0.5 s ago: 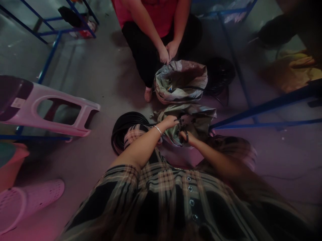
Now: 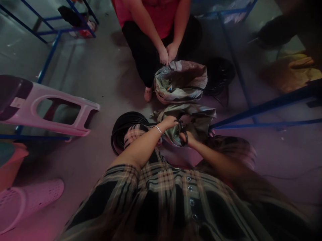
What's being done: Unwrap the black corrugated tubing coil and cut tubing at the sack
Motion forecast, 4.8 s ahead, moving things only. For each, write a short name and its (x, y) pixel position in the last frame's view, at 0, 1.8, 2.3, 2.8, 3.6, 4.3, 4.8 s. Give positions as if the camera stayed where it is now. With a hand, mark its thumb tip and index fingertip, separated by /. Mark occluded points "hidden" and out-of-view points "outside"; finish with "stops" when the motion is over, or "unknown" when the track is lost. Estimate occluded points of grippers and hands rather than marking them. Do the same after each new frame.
black-handled scissors: (183, 133) (192, 122) (194, 125) (197, 122) (193, 126) (191, 128) (191, 128)
black corrugated tubing: (176, 122) hidden (179, 120) (179, 115) (179, 113) (179, 116) (179, 116)
right hand: (180, 135)/(182, 139) (191, 117)/(192, 121) (190, 118)/(192, 123) (191, 120)/(191, 124) unknown

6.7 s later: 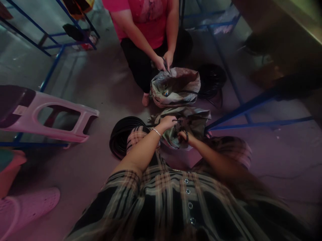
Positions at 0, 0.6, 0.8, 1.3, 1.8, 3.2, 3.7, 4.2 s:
black-handled scissors: (184, 132) (184, 132) (184, 132) (183, 134) (182, 134) (188, 138) (183, 131) (177, 121)
black corrugated tubing: (175, 120) (175, 121) (175, 121) (175, 122) (174, 122) (167, 118) (152, 115) (156, 97)
left hand: (176, 122)/(177, 121) (177, 123)/(177, 122) (176, 123)/(177, 123) (175, 124)/(176, 123) (174, 123)/(175, 123) (167, 121)/(169, 118) (153, 117)/(155, 113) (159, 100)/(161, 96)

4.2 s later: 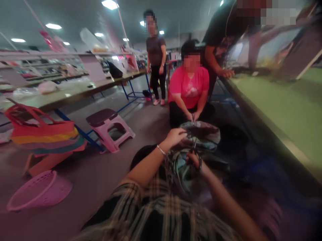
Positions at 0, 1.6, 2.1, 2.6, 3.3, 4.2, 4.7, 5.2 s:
black-handled scissors: (195, 154) hidden (193, 167) (195, 171) (196, 170) (196, 171) (196, 174) (195, 176)
black corrugated tubing: (184, 133) (185, 151) (186, 152) (189, 157) (189, 158) (190, 159) (190, 161) (190, 162)
left hand: (186, 135)/(188, 134) (186, 154)/(187, 152) (187, 154)/(187, 152) (190, 157)/(191, 157) (191, 158)/(191, 157) (191, 159)/(191, 159) (191, 163)/(191, 162) (190, 164)/(190, 163)

